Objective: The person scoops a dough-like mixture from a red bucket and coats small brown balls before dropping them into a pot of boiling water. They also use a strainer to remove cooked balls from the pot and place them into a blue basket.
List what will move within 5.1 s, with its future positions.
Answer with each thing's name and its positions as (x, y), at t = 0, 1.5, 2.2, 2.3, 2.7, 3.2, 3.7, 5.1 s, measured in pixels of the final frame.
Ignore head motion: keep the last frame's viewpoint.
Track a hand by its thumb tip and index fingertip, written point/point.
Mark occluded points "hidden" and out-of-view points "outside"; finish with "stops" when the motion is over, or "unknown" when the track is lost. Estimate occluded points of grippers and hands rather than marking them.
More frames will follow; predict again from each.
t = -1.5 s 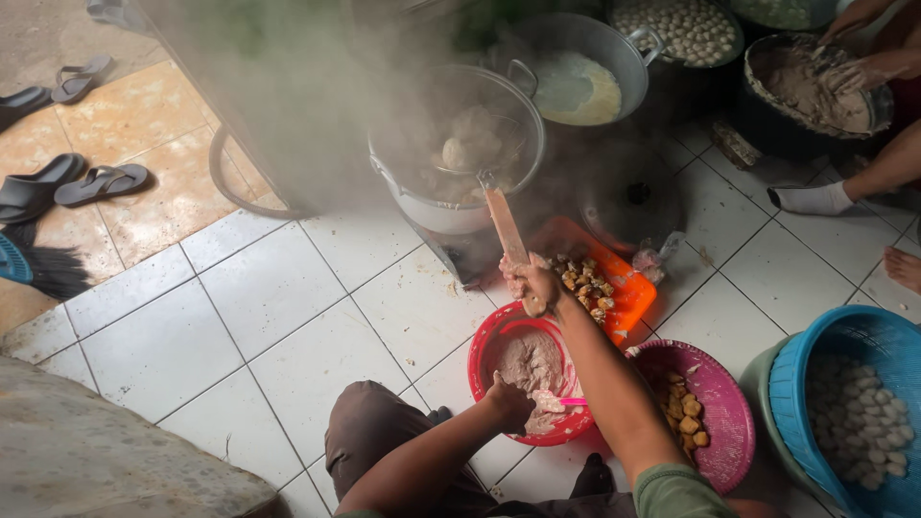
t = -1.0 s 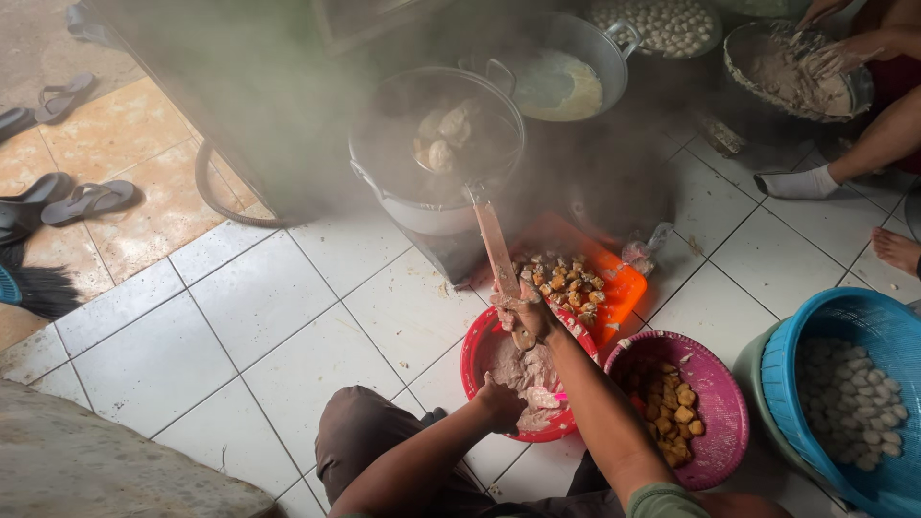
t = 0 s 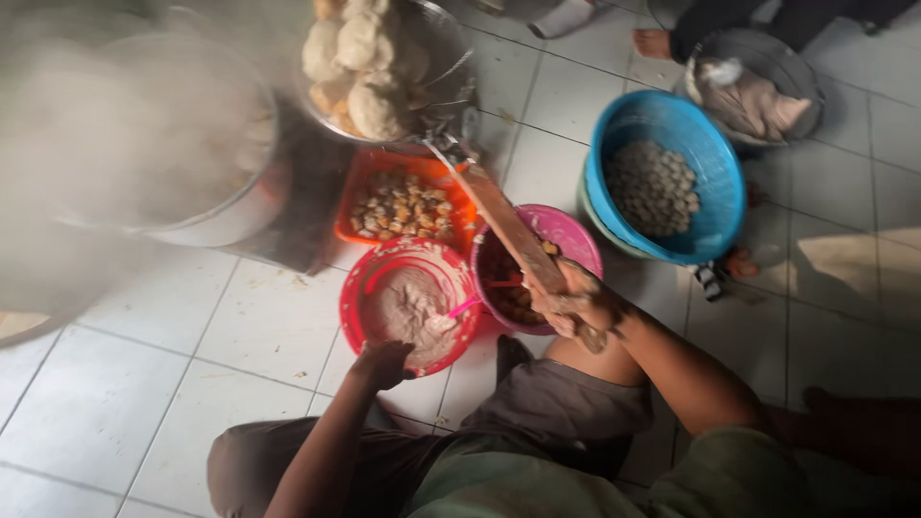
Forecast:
wire strainer with wooden handle: (453, 155) (735, 230) (719, 251) (717, 252) (688, 239) (657, 244) (667, 246) (652, 238)
scoop of cooked meatballs: (363, 65) (746, 152) (732, 182) (732, 183) (696, 181) (662, 187) (671, 189) (649, 178)
left hand: (416, 373)/(411, 343) (398, 388)/(400, 357) (394, 384)/(404, 353) (393, 390)/(399, 357) (395, 392)/(394, 359) (385, 399)/(385, 367) (394, 392)/(394, 360) (390, 393)/(396, 359)
right hand: (544, 304)/(531, 283) (671, 354)/(681, 346) (657, 355)/(667, 349) (657, 356)/(667, 350) (641, 341)/(651, 338) (618, 342)/(628, 336) (625, 340)/(636, 337) (638, 339)/(649, 327)

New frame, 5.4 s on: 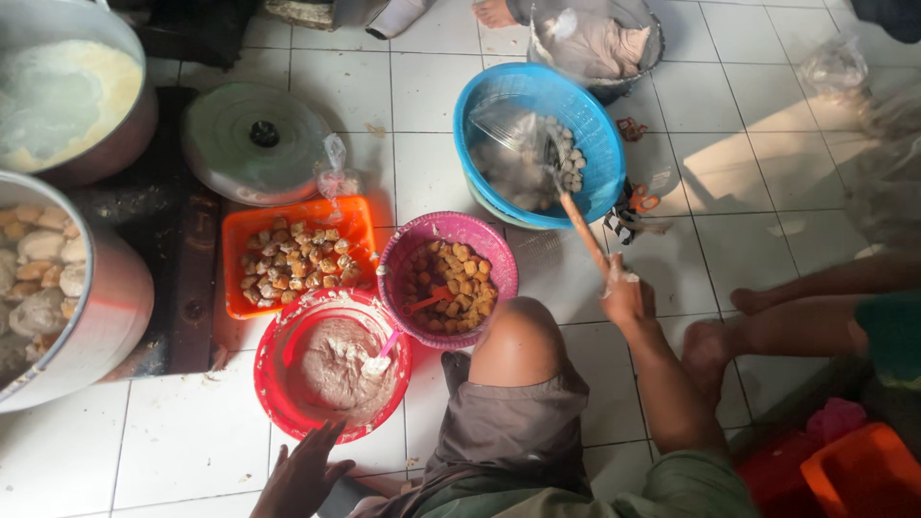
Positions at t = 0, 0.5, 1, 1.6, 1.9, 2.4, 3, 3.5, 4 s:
wire strainer with wooden handle: (555, 184) (199, 47) (42, 234) (0, 299) (18, 282) (19, 278) (494, 156) (594, 184) (500, 46)
scoop of cooked meatballs: hidden hidden hidden outside outside outside (422, 61) (551, 139) hidden
left hand: (349, 465)/(342, 417) (388, 425)/(372, 380) (406, 425)/(387, 395) (391, 427)/(371, 398) (380, 427)/(362, 392) (366, 425)/(348, 390) (336, 490)/(323, 446) (345, 473)/(333, 429) (374, 452)/(358, 412)
right hand: (609, 280)/(615, 257) (363, 191)/(374, 176) (176, 243)/(186, 223) (157, 339)/(151, 333) (174, 348)/(187, 329) (213, 351)/(221, 330) (567, 309)/(566, 290) (628, 276)/(640, 258) (545, 185)/(563, 166)

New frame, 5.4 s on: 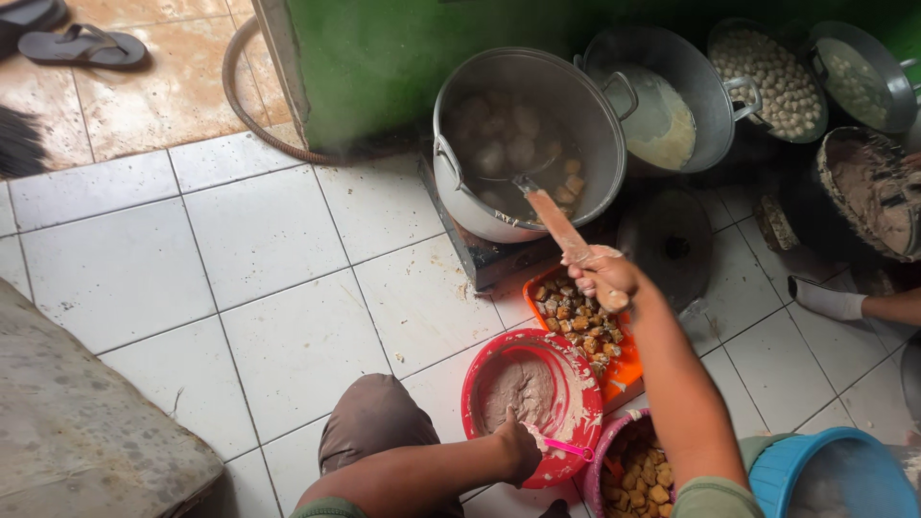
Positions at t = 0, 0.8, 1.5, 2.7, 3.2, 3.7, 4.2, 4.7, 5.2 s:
wire strainer with wooden handle: (527, 187) (550, 210) (763, 400) (883, 418) (577, 169) (595, 177) (517, 202) (525, 178) (556, 186)
scoop of cooked meatballs: (497, 141) (542, 142) (787, 287) outside hidden hidden hidden hidden hidden
left hand: (517, 490)/(524, 461) (496, 464)/(507, 428) (467, 449)/(484, 418) (456, 458)/(476, 427) (490, 487)/(506, 449) (506, 496)/(518, 459) (508, 494)/(520, 461) (494, 479)/(507, 443) (488, 467)/(500, 433)
right hand: (573, 258)/(567, 262) (552, 335)/(556, 327) outside outside (624, 283)/(636, 259) (631, 259)/(645, 259) (575, 264)/(562, 270) (521, 270)/(523, 265) (536, 309)/(542, 297)

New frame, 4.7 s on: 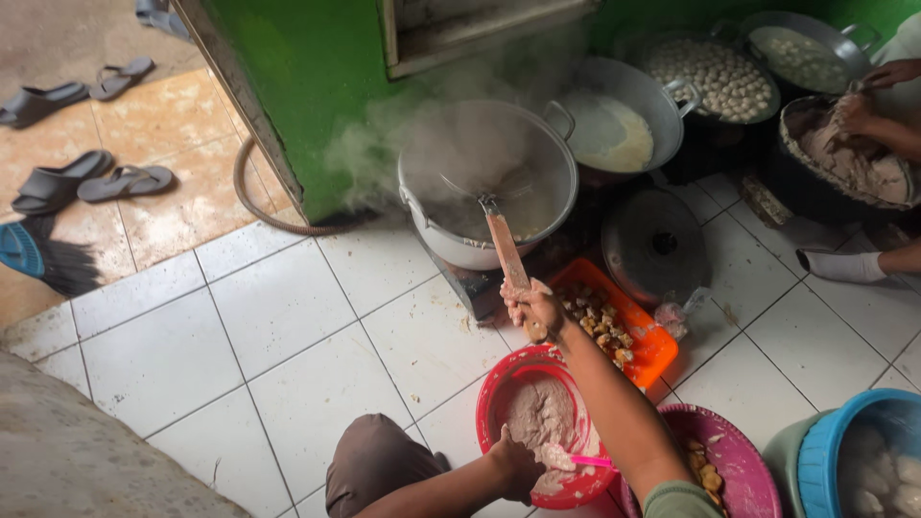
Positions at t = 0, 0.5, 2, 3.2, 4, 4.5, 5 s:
wire strainer with wooden handle: (491, 209) (515, 208) outside (842, 430) (636, 355) (619, 355) (621, 354)
scoop of cooked meatballs: hidden (512, 150) outside hidden hidden hidden hidden
left hand: (528, 508)/(537, 470) (522, 498)/(530, 461) (456, 494)/(474, 462) outside/(488, 488) outside/(465, 484) outside/(449, 489) outside/(480, 513)
right hand: (505, 290)/(508, 287) (525, 323)/(531, 312) outside outside (713, 446)/(717, 414) (691, 425)/(696, 412) (635, 502)/(643, 478)

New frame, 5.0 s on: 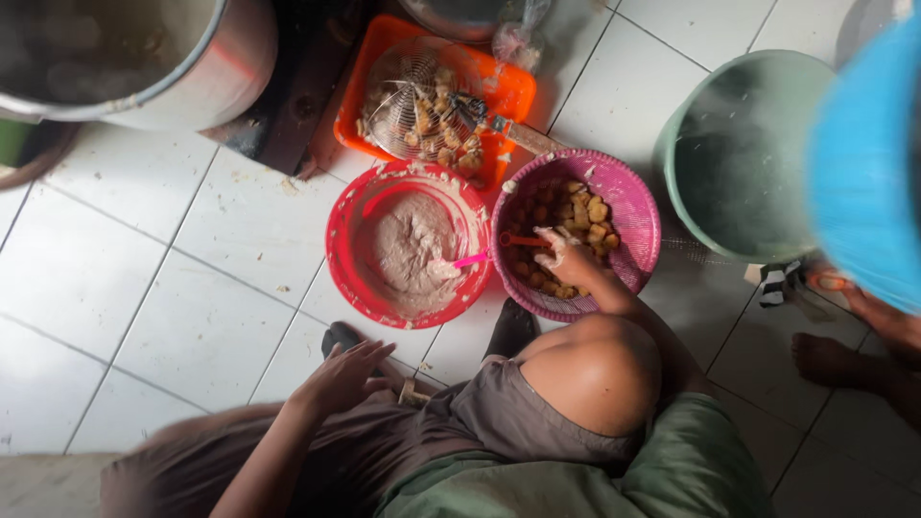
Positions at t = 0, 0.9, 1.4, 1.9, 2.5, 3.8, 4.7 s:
pink plastic spatula: (459, 263) (459, 263) (459, 263) (459, 263) hidden (408, 287) (446, 139)
orange plastic spatula: (527, 240) (611, 238) (583, 233) (548, 241) stops
small brown tofu ball: hidden hidden hidden (456, 230) (376, 253) (356, 291) (359, 145)
left hand: (388, 386)/(390, 344) (457, 293)/(456, 279) (461, 287)/(464, 277) (446, 228)/(461, 224) (372, 250)/(374, 246) (350, 294)/(354, 295) (338, 164)/(350, 159)
right hand: (537, 252)/(539, 227) (647, 267)/(611, 253) (561, 249)/(564, 248) (458, 231)/(453, 222) (414, 259)/(410, 246) (421, 300)/(422, 306) (489, 160)/(484, 142)

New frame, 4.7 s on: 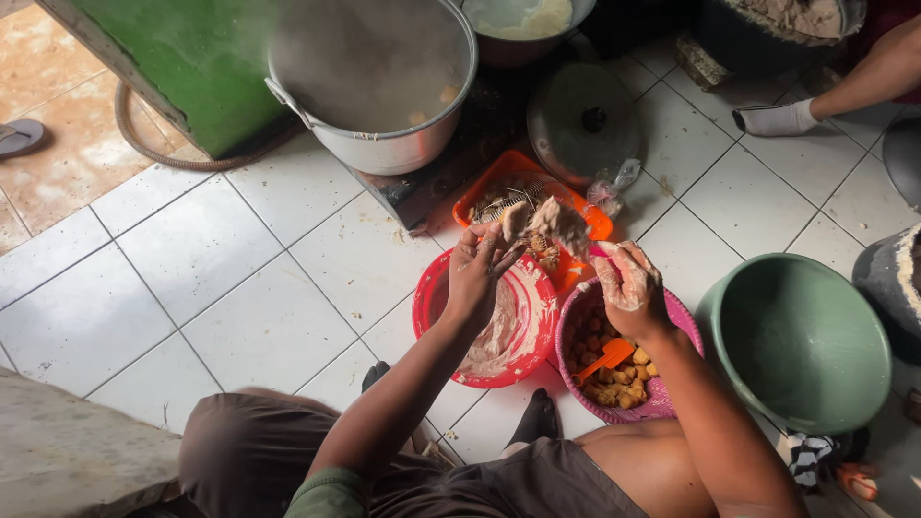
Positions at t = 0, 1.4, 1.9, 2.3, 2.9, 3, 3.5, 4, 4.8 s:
pink plastic spatula: (573, 235) (593, 211) (613, 249) (646, 263) (659, 258) (649, 258) (594, 199) (552, 190) (558, 228)
small brown tofu ball: (509, 220) (536, 145) (393, 123) hidden hidden hidden hidden hidden hidden
small brown tofu ball: hidden hidden hidden hidden hidden hidden (562, 240) (503, 222) (517, 199)
left hand: (491, 227)/(497, 228) (537, 151)/(527, 130) (402, 117)/(392, 107) (448, 135)/(454, 121) (608, 346)/(633, 330) (611, 346)/(627, 331) (560, 248)/(556, 244) (503, 219)/(510, 220) (525, 217)/(520, 188)
right hand: (600, 257)/(598, 245) (621, 243)/(614, 231) (626, 274)/(608, 280) (653, 288)/(633, 293) (661, 287)/(639, 291) (655, 292)/(634, 296) (566, 250)/(577, 246) (546, 230)/(536, 238) (558, 236)/(558, 225)

